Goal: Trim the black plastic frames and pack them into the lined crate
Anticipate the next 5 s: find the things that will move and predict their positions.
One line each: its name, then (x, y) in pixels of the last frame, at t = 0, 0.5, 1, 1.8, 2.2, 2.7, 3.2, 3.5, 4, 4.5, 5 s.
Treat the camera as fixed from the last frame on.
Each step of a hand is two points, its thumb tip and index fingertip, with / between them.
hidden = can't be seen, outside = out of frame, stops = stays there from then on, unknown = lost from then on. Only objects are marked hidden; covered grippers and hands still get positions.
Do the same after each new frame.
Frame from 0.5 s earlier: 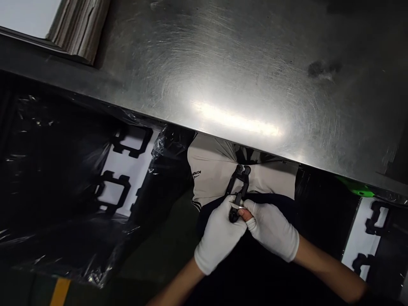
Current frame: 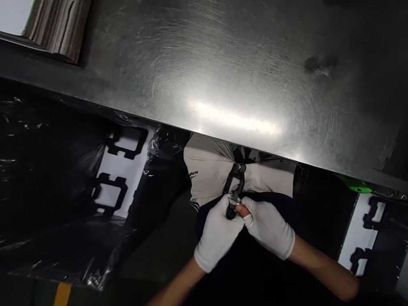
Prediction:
black plastic frame: (235, 189) (234, 187) (234, 187) (234, 187) (222, 191) (220, 192) (219, 191) (219, 190) (217, 186) (238, 158) (291, 88)
metal trimming knife: (237, 203) (240, 202) (246, 211) (264, 201) (246, 214) (245, 213) (244, 212) (245, 212) (262, 198) (363, 140) (263, 138)
left hand: (241, 212)/(240, 210) (240, 212)/(238, 210) (240, 215)/(238, 209) (240, 212)/(241, 210) (244, 213)/(234, 204) (243, 214)/(233, 211) (242, 211)/(228, 224) (242, 211)/(230, 224) (234, 200)/(221, 220) unknown
right hand: (236, 207)/(242, 216) (240, 204)/(247, 215) (244, 212)/(237, 201) (262, 210)/(254, 201) (249, 217)/(256, 226) (247, 215)/(256, 226) (245, 215)/(252, 229) (245, 214)/(252, 227) (260, 202)/(264, 214) (344, 149)/(340, 148) (271, 140)/(265, 134)

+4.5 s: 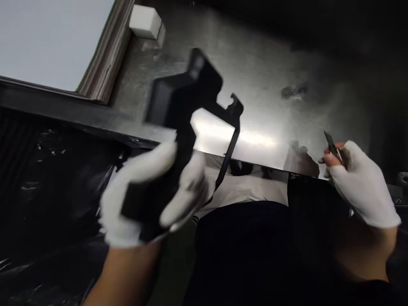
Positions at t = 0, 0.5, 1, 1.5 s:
black plastic frame: (229, 171) (260, 117) (262, 117) (236, 114)
metal trimming knife: (334, 149) (251, 152) (264, 132) (283, 120)
right hand: (320, 157)/(318, 157) (258, 154)/(254, 149) (271, 137)/(268, 137) (279, 120)/(272, 113)

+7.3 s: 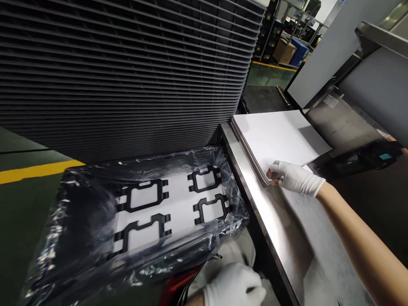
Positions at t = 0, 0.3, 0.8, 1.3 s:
right hand: (277, 181)/(271, 180) (274, 177)/(272, 180) (273, 173)/(271, 176) (259, 167)/(265, 165)

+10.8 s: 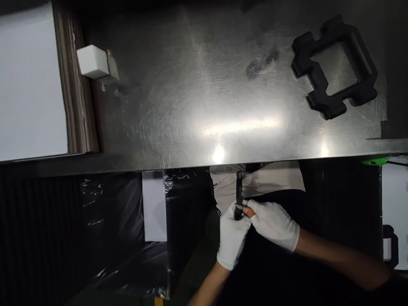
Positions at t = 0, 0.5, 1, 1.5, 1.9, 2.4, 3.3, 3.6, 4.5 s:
black plastic frame: (239, 194) (233, 194) (197, 203) (211, 197) (227, 200) (227, 202) (222, 201) (138, 232) (197, 125)
metal trimming knife: (243, 207) (250, 199) (228, 191) (235, 200) (247, 212) (246, 212) (253, 202) (280, 184) (241, 124)
left hand: (251, 212)/(248, 214) (240, 212)/(242, 207) (189, 199)/(186, 205) (228, 200)/(227, 200) (250, 211)/(243, 208) (248, 210)/(241, 212) (240, 207)/(240, 217) (137, 233)/(176, 245) (195, 113)/(213, 146)
right hand: (247, 209)/(246, 207) (247, 204)/(251, 204) (231, 190)/(232, 188) (239, 202)/(241, 206) (253, 211)/(256, 215) (251, 211)/(257, 215) (258, 205)/(261, 212) (285, 188)/(292, 197) (246, 125)/(247, 126)

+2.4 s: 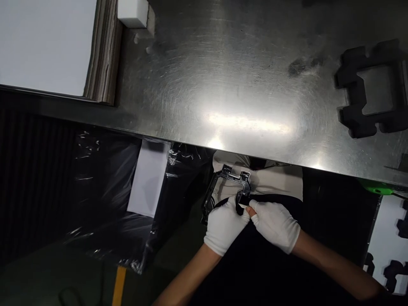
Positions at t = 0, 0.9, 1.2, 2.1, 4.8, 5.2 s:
black plastic frame: (226, 192) (223, 190) (171, 191) (267, 97) (142, 163) (142, 163)
black plastic frame: (374, 89) (374, 89) (374, 89) (374, 89) (188, 177) (220, 190)
metal trimming knife: (245, 207) (257, 198) (299, 185) (271, 118) (293, 86) (286, 91)
left hand: (244, 206)/(236, 206) (238, 201)/(235, 210) (155, 195)/(189, 218) (243, 91)/(249, 129) (184, 183)/(192, 192) (222, 202)/(226, 187)
right hand: (248, 208)/(252, 213) (259, 203)/(258, 210) (301, 191)/(302, 202) (275, 120)/(271, 123) (260, 123)/(258, 127) (299, 90)/(295, 95)

